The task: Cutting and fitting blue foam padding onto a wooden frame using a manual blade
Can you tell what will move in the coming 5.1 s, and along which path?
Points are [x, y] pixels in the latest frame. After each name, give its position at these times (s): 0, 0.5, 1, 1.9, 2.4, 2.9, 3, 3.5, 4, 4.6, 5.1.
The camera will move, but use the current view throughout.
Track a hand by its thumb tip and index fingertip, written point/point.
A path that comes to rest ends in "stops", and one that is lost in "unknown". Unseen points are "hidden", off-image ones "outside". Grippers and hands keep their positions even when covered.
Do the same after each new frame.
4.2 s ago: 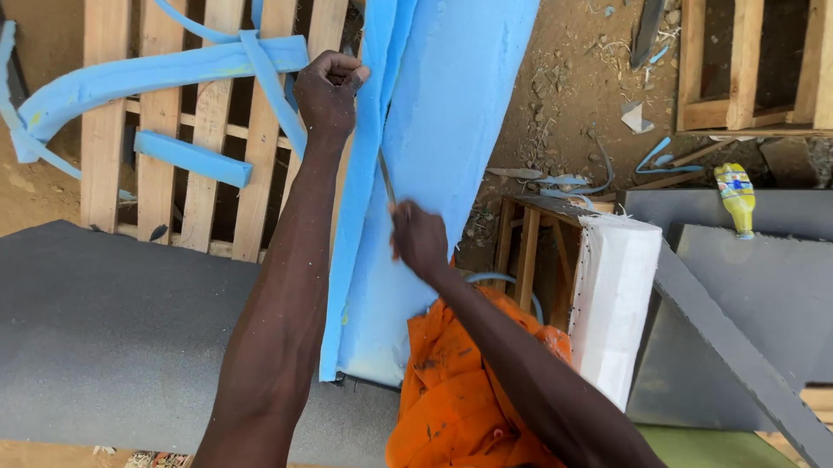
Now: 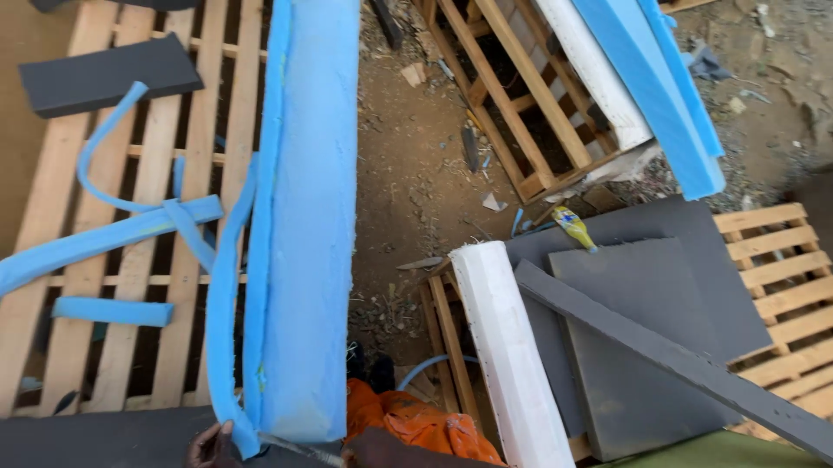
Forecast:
long metal knife: [312, 452] [297, 440] [298, 393] [395, 223] [389, 141] [408, 154] [420, 128] [397, 126] [432, 157] [432, 144] [424, 149]
long blue foam strip: [224, 306] [225, 314] [193, 291] [343, 269] [305, 214] [346, 216] [360, 203] [371, 197] [384, 209] [377, 158] [374, 203]
left hand: [230, 409]/[221, 415] [220, 427]/[214, 426] [188, 416]/[181, 414] [409, 331]/[402, 335] [341, 262]/[350, 262] [292, 166]/[300, 174] [317, 158]/[320, 164] [313, 178]/[335, 197] [308, 141]/[315, 144] [395, 155]/[397, 158] [313, 163]/[322, 175]
right hand: [346, 453]/[339, 465] [340, 451]/[345, 461] [353, 415]/[359, 430] [397, 265]/[396, 273] [408, 209]/[412, 221] [431, 216]/[433, 228] [431, 188]/[429, 205] [426, 191]/[424, 208] [472, 218]/[469, 233] [450, 203]/[443, 222] [469, 208]/[465, 229]

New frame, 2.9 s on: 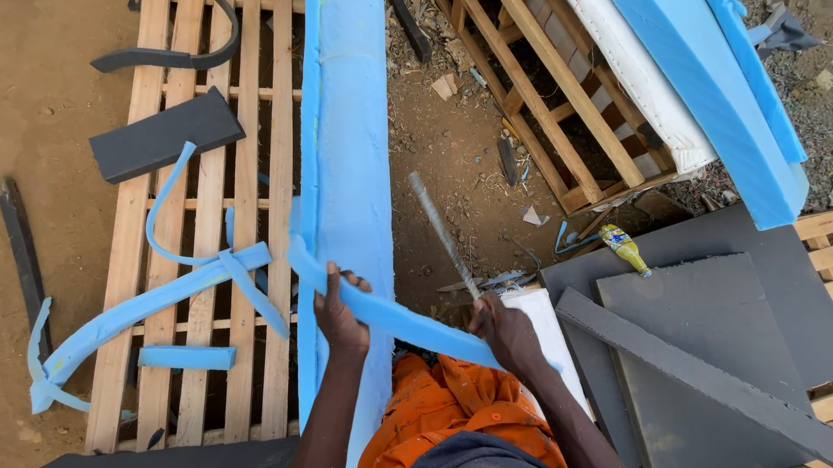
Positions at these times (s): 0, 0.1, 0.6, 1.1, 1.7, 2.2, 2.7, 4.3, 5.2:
long metal knife: [444, 238] [455, 218] [430, 214] [468, 236] [467, 231] [459, 243] [665, 211] hidden [542, 167]
long blue foam strip: [387, 316] [399, 309] [409, 293] [422, 305] [413, 259] [412, 300] [497, 267] hidden [590, 224]
left hand: [332, 265]/[340, 269] [355, 261]/[358, 262] [353, 280]/[374, 281] [346, 241]/[352, 238] [431, 265]/[433, 257] [352, 254]/[360, 253] [502, 279]/[466, 247] [366, 309]/[302, 303] [399, 172]/[378, 162]
right hand: [470, 305]/[473, 312] [469, 284]/[468, 294] [463, 283]/[462, 295] [513, 305]/[510, 313] [489, 296]/[482, 310] [509, 309]/[506, 326] [688, 290]/[665, 307] unknown

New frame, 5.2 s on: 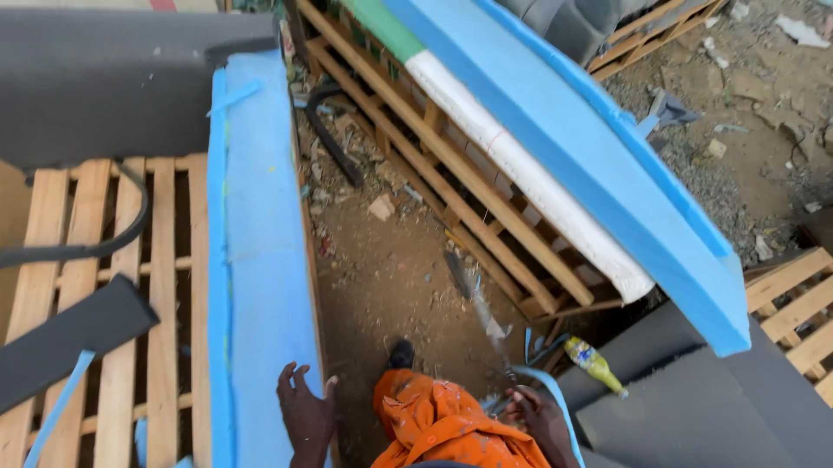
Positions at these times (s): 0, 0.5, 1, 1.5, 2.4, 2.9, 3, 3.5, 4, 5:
long metal knife: [489, 325] [357, 187] [274, 105] [221, 56] [229, 85] [227, 76] [227, 72] [226, 81] [223, 89] [219, 107]
thin ragged blue foam strip: hidden hidden hidden hidden hidden hidden hidden [227, 88] [217, 88] [205, 95]
short flat blue foam scrap: [236, 97] [236, 97] [236, 97] [293, 114] [275, 136] stops
left hand: [333, 371]/[308, 361] [328, 280]/[319, 279] [255, 150]/[259, 147] [291, 139]/[291, 137] [229, 87]/[230, 86] [232, 90]/[232, 89] [231, 90]/[232, 89] [220, 84]/[221, 84] [208, 83]/[211, 82] [192, 93]/[193, 93]
right hand: [516, 387]/[506, 389] [399, 218]/[399, 225] [319, 116]/[318, 124] [259, 44]/[262, 50] [242, 67]/[246, 72] [239, 63]/[242, 71] [237, 59]/[245, 67] [234, 72]/[243, 79] [228, 84]/[240, 92] [229, 102]/[242, 114]

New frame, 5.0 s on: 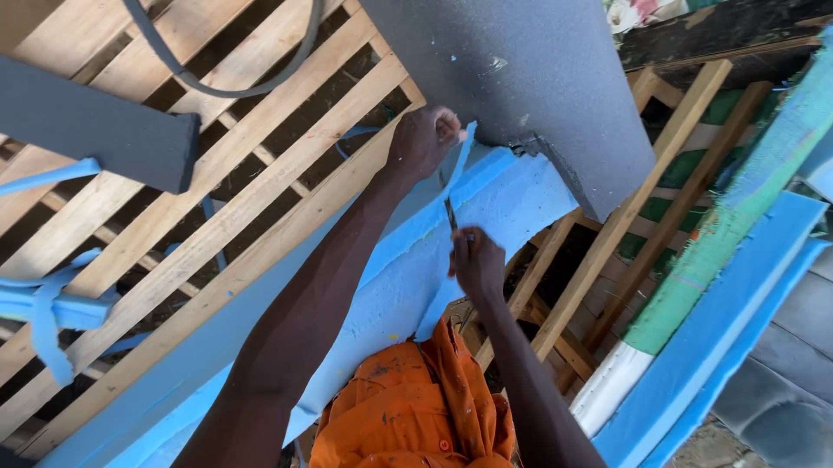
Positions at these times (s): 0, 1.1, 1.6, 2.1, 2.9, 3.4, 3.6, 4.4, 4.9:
long metal knife: [448, 208] [420, 251] [418, 254] [413, 268] [416, 272] [406, 261] [413, 236] [385, 250] [361, 280]
thin ragged blue foam strip: [461, 159] [449, 171] [442, 177] [423, 178] [429, 196] [432, 193] [439, 187] [418, 194] [395, 192]
left hand: [456, 136]/[457, 135] [413, 208]/[413, 205] [412, 208]/[402, 210] [410, 200]/[401, 202] [368, 246]/[372, 245] [386, 215]/[387, 215] [406, 215]/[406, 215] [397, 208]/[402, 209] [388, 198]/[384, 197]
right hand: [457, 235]/[451, 250] [410, 314]/[401, 328] [416, 294]/[405, 304] [403, 317]/[394, 339] [413, 314]/[400, 324] [394, 310]/[381, 319] [400, 276]/[386, 286] [367, 281]/[363, 303] [354, 304]/[347, 323]

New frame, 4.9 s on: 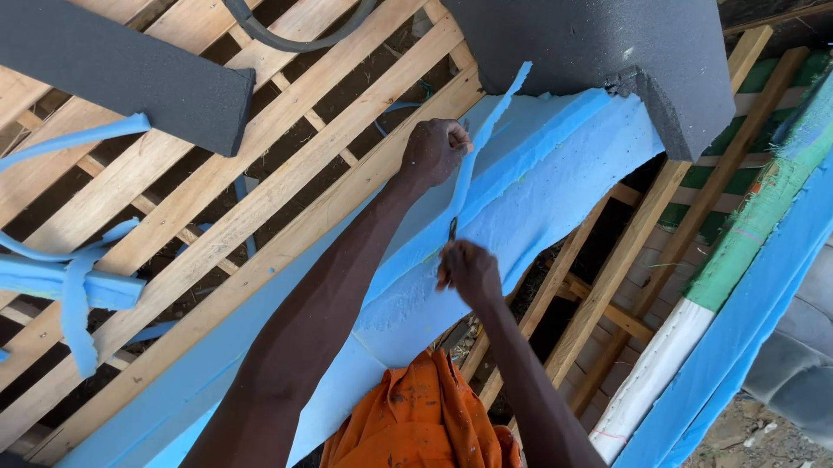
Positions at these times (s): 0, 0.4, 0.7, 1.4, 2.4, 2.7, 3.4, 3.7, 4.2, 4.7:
long metal knife: [454, 225] [431, 249] [402, 310] [394, 267] [357, 326] [352, 364] [378, 338] [415, 260] [275, 318] [132, 459]
thin ragged blue foam strip: [482, 137] [456, 126] [434, 144] [416, 215] [401, 213] [391, 219] [335, 159] [260, 51] stops
left hand: [473, 144]/[468, 143] [454, 123]/[447, 125] [446, 115]/[439, 114] [377, 269]/[379, 261] [371, 257]/[364, 258] [364, 252]/[359, 254] [307, 205]/[303, 206] [320, 279]/[282, 271] [285, 366]/[260, 373] [159, 449]/[173, 441]
right hand: [448, 250]/[438, 272] [426, 287]/[418, 307] [397, 363]/[396, 391] [385, 318]/[391, 339] [364, 366]/[375, 402] [364, 405]/[379, 444] [436, 397]/[440, 414] [468, 304]/[454, 299] [354, 304]/[366, 298] [162, 431]/[176, 409]

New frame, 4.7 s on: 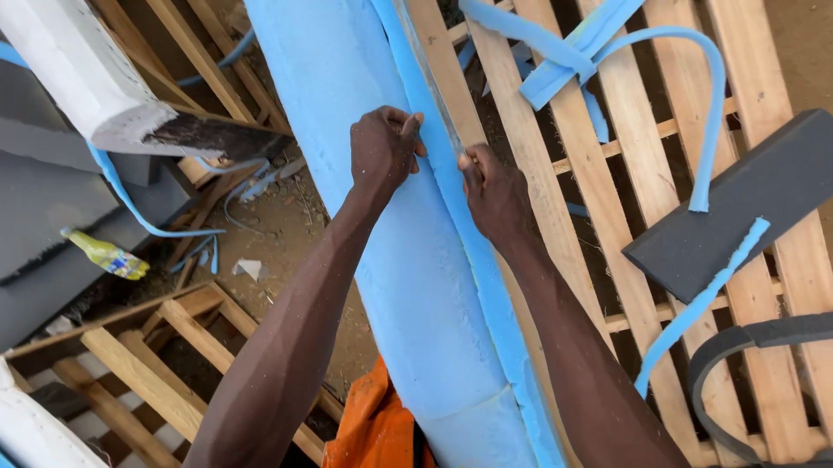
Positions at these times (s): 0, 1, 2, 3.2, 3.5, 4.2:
long metal knife: [437, 100] [451, 167] [506, 312] [520, 358] [537, 425] outside
narrow blue foam trimming: [427, 130] [415, 124] [447, 206] [485, 312] [466, 328] [440, 285]
left hand: [419, 116]/[416, 127] [413, 114]/[417, 133] [388, 129]/[395, 149] [472, 310]/[478, 322] [457, 315]/[459, 325] [432, 331]/[413, 314]
right hand: [464, 156]/[463, 161] [475, 219]/[482, 239] [526, 356]/[531, 376] [530, 393]/[536, 408] [553, 456]/outside outside

